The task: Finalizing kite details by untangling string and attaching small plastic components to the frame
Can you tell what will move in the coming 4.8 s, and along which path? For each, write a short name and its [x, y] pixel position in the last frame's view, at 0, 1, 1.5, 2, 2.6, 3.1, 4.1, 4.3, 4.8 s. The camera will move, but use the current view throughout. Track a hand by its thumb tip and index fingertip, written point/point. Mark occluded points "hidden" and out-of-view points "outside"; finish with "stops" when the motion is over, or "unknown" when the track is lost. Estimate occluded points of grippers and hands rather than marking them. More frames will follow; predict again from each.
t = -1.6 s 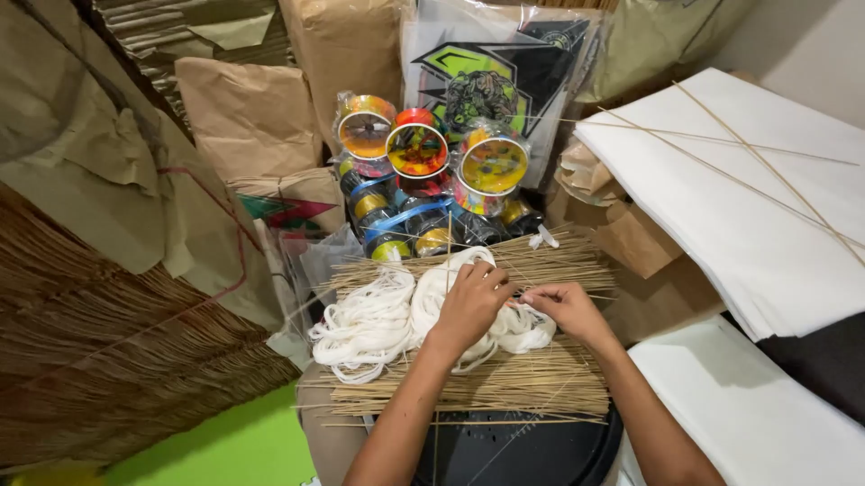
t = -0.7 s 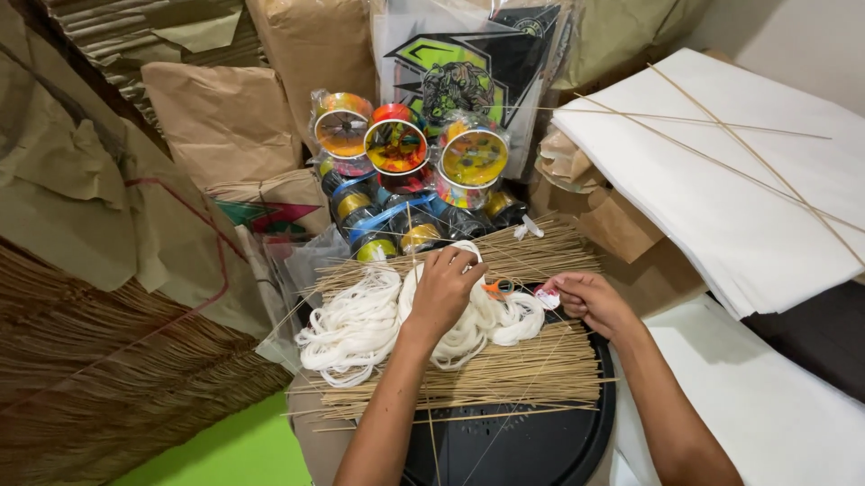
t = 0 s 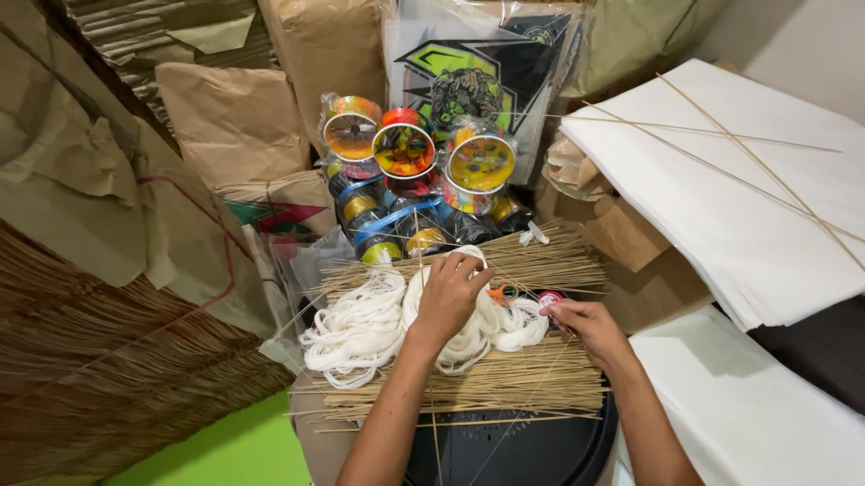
bamboo kite frame with thread: [424, 283] [452, 266] [450, 267] [450, 268] [463, 274] [478, 274] [477, 273] [478, 272] [444, 275]
left hand: [479, 274]/[489, 277] [453, 264]/[459, 246] [452, 265]/[456, 246] [451, 265]/[456, 246] [451, 259]/[454, 242] [387, 233]/[390, 219] [389, 232]/[380, 216] [404, 240]/[385, 224] [448, 259]/[461, 255]
right hand: [552, 311]/[545, 308] [575, 279]/[568, 275] [571, 275]/[564, 271] [572, 274]/[565, 269] [577, 274]/[572, 269] [586, 278]/[580, 271] [588, 280]/[580, 276] [589, 280]/[580, 277] [570, 280]/[563, 279]

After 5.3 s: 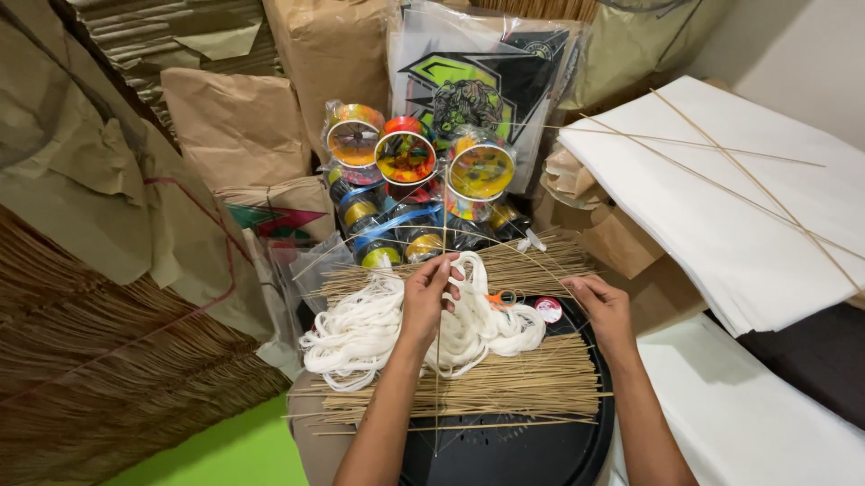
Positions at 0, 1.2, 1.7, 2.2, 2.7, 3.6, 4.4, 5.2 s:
bamboo kite frame with thread: [442, 277] [441, 275] [442, 277] [439, 276] [436, 276] [418, 300] [408, 300] [397, 294]
left hand: [445, 261]/[456, 255] [446, 262]/[453, 254] [446, 261]/[452, 254] [444, 261]/[449, 253] [440, 262]/[445, 254] [425, 268]/[405, 260] [524, 299]/[528, 296] [512, 289]/[514, 289]
right hand: [570, 282]/[561, 279] [571, 282]/[565, 274] [574, 280]/[579, 272] [570, 280]/[571, 273] [567, 284]/[571, 279] [539, 285]/[541, 280] [530, 297]/[530, 292] [525, 276]/[520, 265]

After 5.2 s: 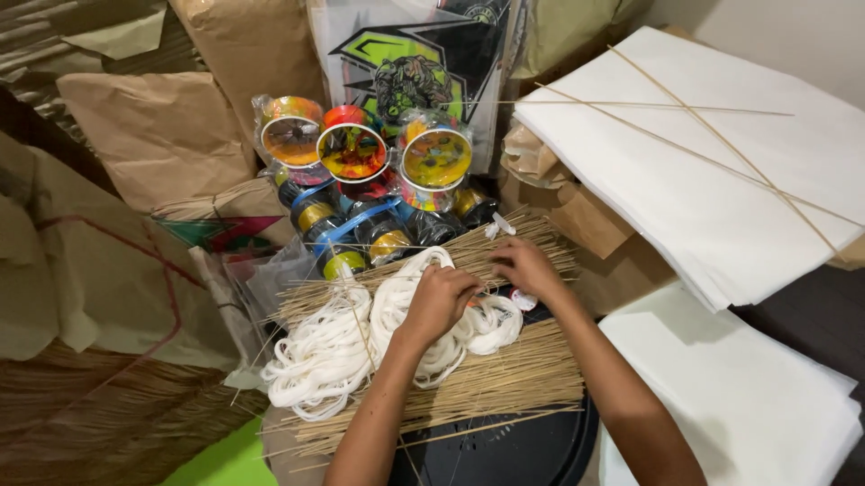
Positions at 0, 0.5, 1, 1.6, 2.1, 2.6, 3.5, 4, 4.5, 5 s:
bamboo kite frame with thread: [357, 315] [356, 315] [360, 316] [354, 319] [349, 322] [348, 324] stops
right hand: [494, 271]/[488, 259] [500, 252]/[499, 250] [507, 269]/[505, 267] [571, 263]/[568, 248] [625, 246]/[627, 233] [665, 230]/[657, 219] outside/[860, 281] [657, 288]/[644, 285] [542, 285]/[538, 283] [536, 286]/[521, 277]

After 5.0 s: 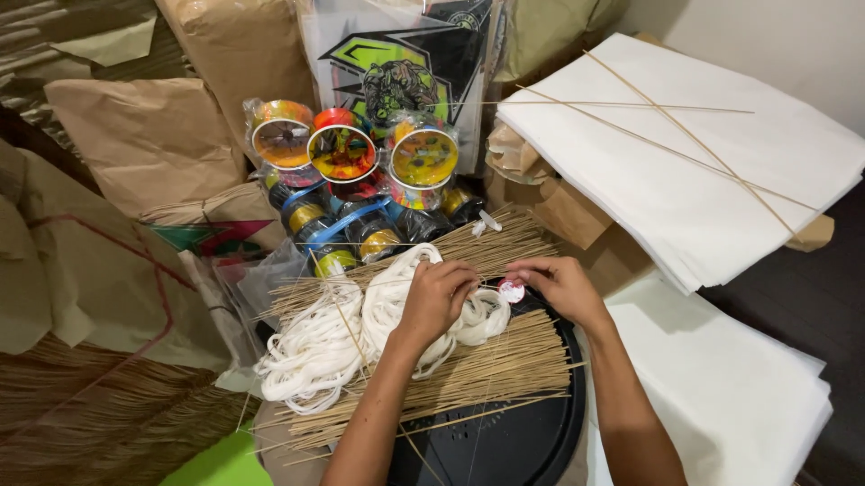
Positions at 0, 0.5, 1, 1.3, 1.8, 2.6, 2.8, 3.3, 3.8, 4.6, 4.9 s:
bamboo kite frame with thread: [345, 320] [344, 321] [346, 319] [346, 317] [346, 317] [347, 317] [347, 317] [348, 317] [350, 318] [364, 315] [367, 315]
right hand: [522, 274]/[508, 266] [511, 274]/[507, 264] [501, 274]/[495, 270] [496, 275]/[489, 271] [501, 271]/[495, 268] [497, 273]/[494, 267] [498, 276]/[496, 268] [491, 279]/[490, 269] [488, 272]/[487, 265] [478, 274]/[476, 270] [479, 276]/[476, 272]

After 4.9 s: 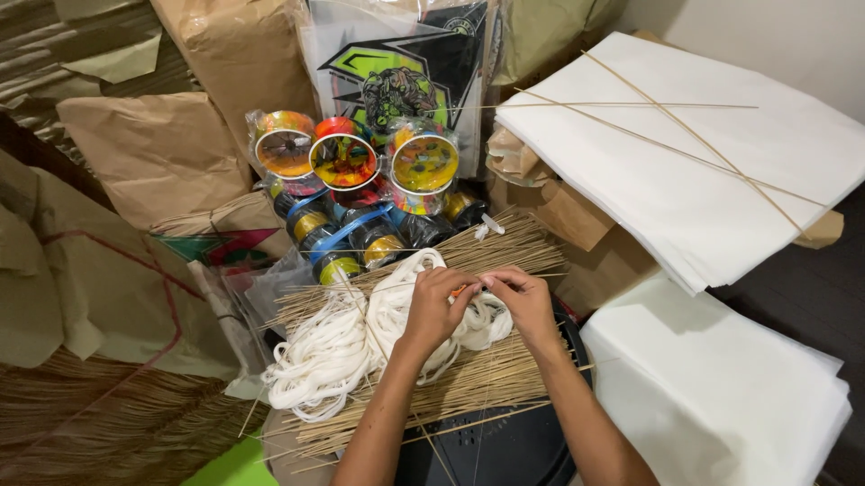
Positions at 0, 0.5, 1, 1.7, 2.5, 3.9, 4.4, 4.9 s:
left hand: [477, 287]/[482, 285] [476, 288]/[479, 284] [470, 286]/[477, 280] [464, 284]/[464, 287] [462, 293]/[463, 286] [460, 297]/[460, 295] [464, 301]/[465, 298] [465, 296]/[465, 289]
right hand: [480, 281]/[477, 277] [481, 281]/[478, 276] [470, 289]/[468, 285] [460, 296]/[454, 291] [455, 293]/[451, 291] [461, 297]/[454, 288] [462, 294]/[461, 294] [463, 286]/[462, 290]

